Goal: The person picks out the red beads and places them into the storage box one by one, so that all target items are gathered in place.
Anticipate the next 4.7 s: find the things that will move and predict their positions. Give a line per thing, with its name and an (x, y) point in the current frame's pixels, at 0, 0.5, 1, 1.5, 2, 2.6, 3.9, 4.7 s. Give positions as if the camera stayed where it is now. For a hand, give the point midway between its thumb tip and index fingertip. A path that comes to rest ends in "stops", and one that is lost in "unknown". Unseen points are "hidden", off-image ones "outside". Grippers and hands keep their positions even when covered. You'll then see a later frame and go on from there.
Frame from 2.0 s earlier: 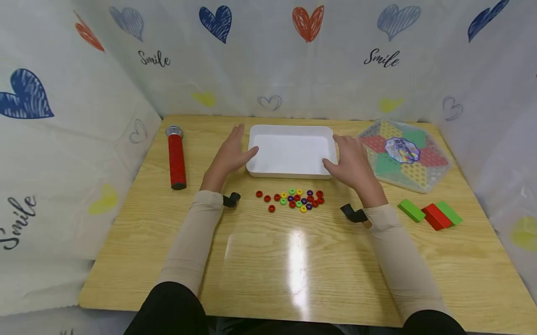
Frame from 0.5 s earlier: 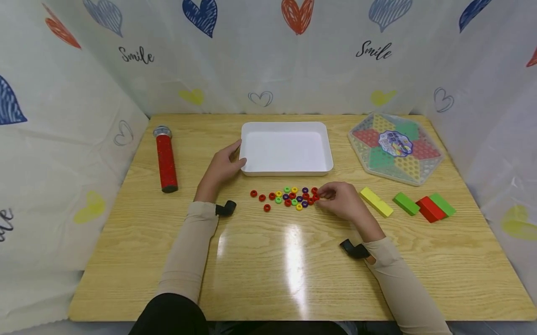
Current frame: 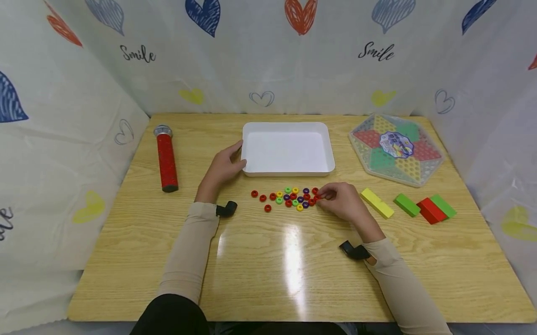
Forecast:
red bead: (317, 197) (314, 181) (305, 152) (297, 139) (295, 142) (296, 147) stops
right hand: (316, 200) (314, 183) (305, 152) (297, 140) (294, 140) (296, 147) (311, 175) (312, 203)

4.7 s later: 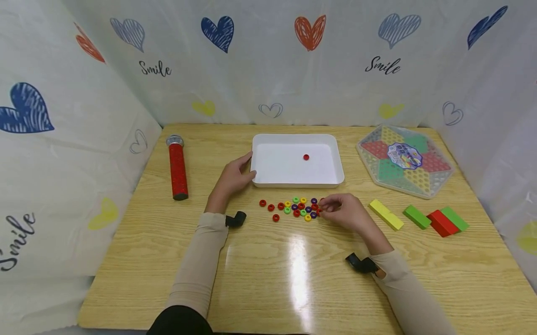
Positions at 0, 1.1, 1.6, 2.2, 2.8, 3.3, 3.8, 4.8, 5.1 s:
red bead: (320, 212) (321, 207) (319, 191) (311, 174) (306, 166) (305, 168) (306, 170) stops
right hand: (319, 212) (319, 211) (318, 193) (311, 175) (305, 167) (305, 168) (304, 171) (318, 170) (322, 182)

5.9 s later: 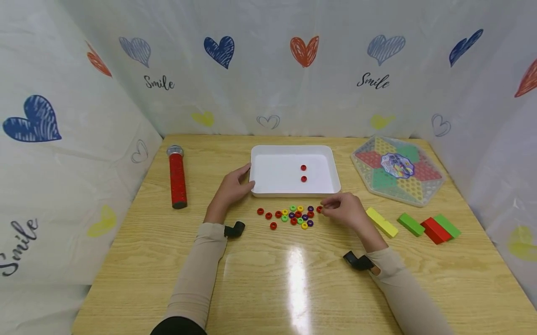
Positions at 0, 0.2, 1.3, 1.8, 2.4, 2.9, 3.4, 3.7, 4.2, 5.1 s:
red bead: (320, 209) (319, 209) (319, 196) (317, 184) (311, 171) stops
right hand: (321, 209) (319, 211) (318, 198) (316, 186) (309, 174) (309, 174) (308, 176) (308, 175) (310, 177) (312, 196)

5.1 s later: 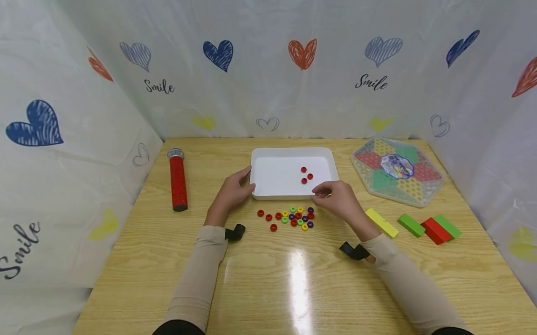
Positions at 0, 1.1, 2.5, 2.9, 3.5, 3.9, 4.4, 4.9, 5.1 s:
red bead: (311, 216) (311, 215) (301, 195) (296, 185) (291, 173) (288, 174) stops
right hand: (311, 197) (307, 218) (300, 198) (295, 186) (289, 174) (287, 175) (287, 178) (288, 173) (291, 171)

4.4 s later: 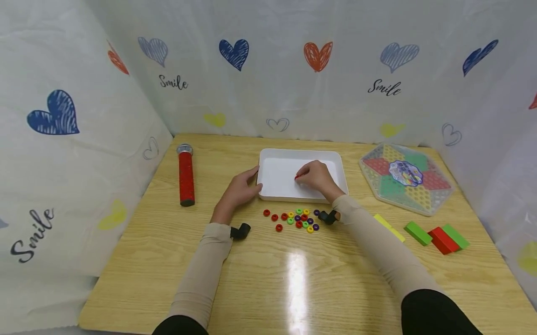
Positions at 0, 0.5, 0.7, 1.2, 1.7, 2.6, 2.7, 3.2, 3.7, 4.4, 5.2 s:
red bead: (304, 218) (304, 218) (304, 218) (304, 218) (304, 218) (304, 218) (304, 218) (304, 218) (304, 216) (304, 195) (299, 171)
right hand: (295, 179) (296, 174) (300, 172) (301, 181) (303, 196) (302, 216) (302, 218) (301, 220) (301, 217) (301, 200) (297, 173)

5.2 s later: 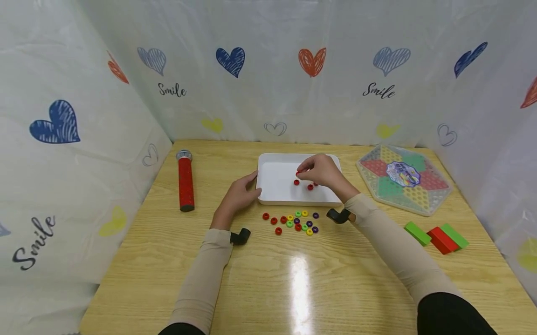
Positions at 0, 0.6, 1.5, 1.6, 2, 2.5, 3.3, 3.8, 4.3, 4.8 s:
right hand: (295, 175) (291, 169) (292, 175) (292, 175) (295, 170) (289, 174) (290, 203) (293, 222) (295, 231) (295, 229)

